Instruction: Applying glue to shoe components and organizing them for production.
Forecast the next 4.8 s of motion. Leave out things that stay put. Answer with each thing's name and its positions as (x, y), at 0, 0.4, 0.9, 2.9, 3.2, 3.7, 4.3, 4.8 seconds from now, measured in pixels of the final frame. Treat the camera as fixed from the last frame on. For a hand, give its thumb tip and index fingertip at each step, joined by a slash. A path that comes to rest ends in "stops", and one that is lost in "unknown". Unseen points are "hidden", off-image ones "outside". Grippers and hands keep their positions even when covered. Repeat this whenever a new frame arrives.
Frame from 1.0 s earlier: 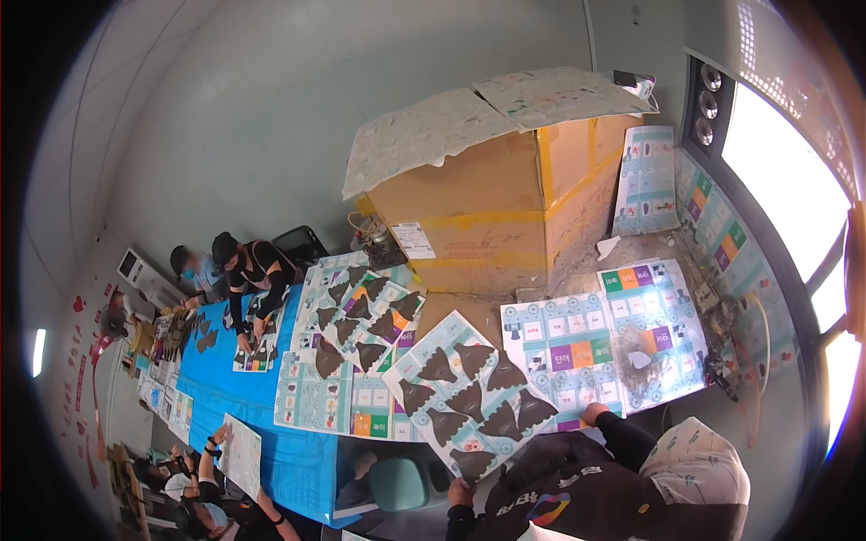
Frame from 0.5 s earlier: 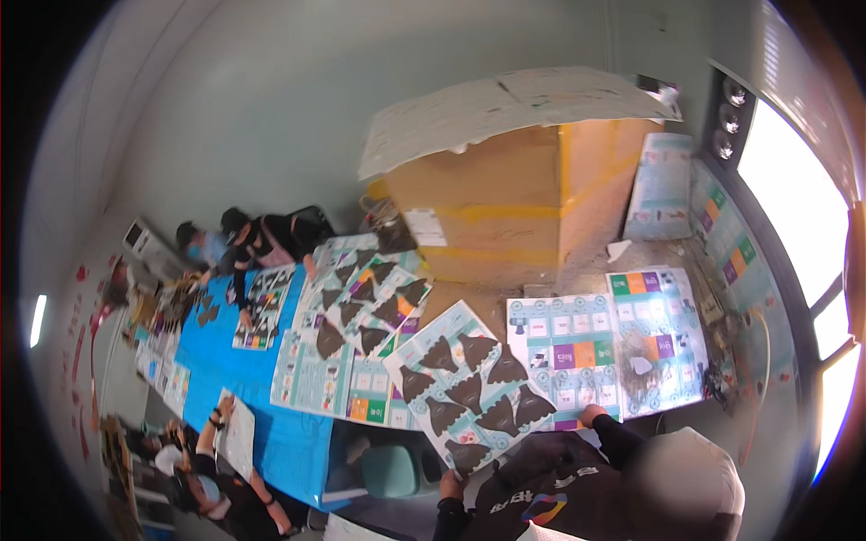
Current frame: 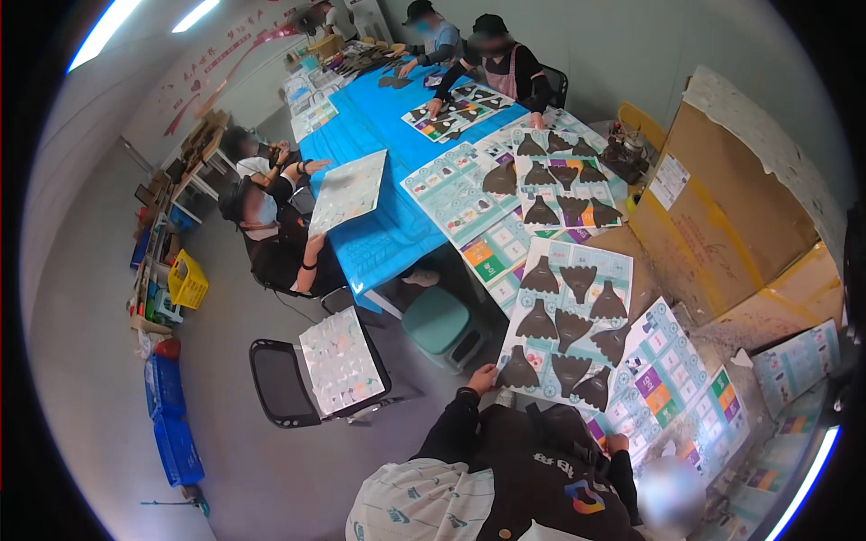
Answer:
printed board with dark brown shoe pieces: (568, 325) (570, 323) (566, 295) (567, 193) stops
board with pale shoe pieces: (348, 192) (348, 192) (348, 192) (348, 192) (417, 210) (547, 285) (663, 351) (652, 369)
left hand: (497, 368)/(500, 366) (497, 373)/(502, 364) (492, 348)/(495, 337) (324, 310)/(325, 312) (355, 304)/(355, 284) (497, 335)/(505, 321) (536, 390)/(543, 376) (541, 396)/(547, 384)
right hand: (603, 443)/(603, 447) (600, 446)/(601, 450) (609, 436)/(606, 437) (558, 372)/(557, 373) (545, 376)/(544, 380) (830, 278)/(823, 268) unknown

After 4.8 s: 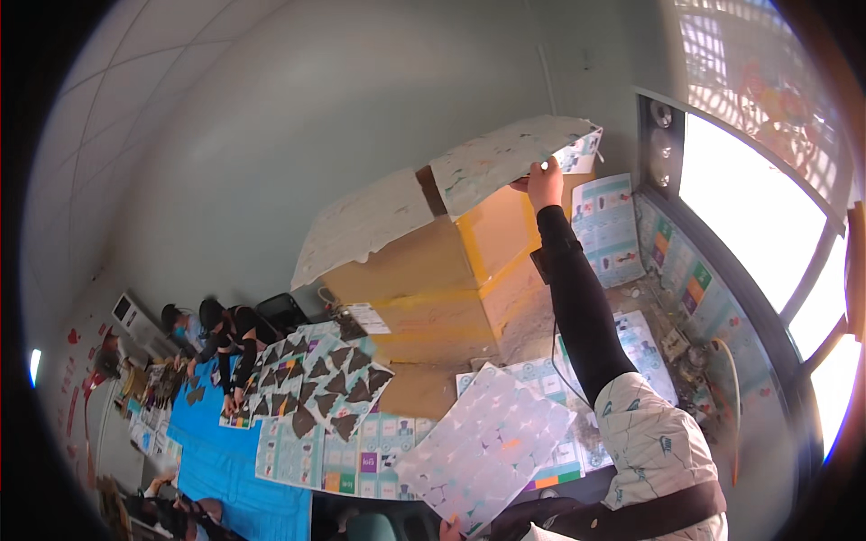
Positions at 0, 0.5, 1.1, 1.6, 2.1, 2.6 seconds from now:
board with pale shoe pieces: (484, 448) (484, 448) (449, 491) stops
board with pale shoe pieces and green patches: (507, 158) (546, 149) (314, 480) outside outside outside
left hand: (460, 516)/(456, 506) (460, 516)/(468, 512) (464, 520)/(459, 519) outside outside outside
right hand: (534, 164)/(536, 157) (600, 192)/(601, 188) (430, 436)/(416, 422) outside outside outside

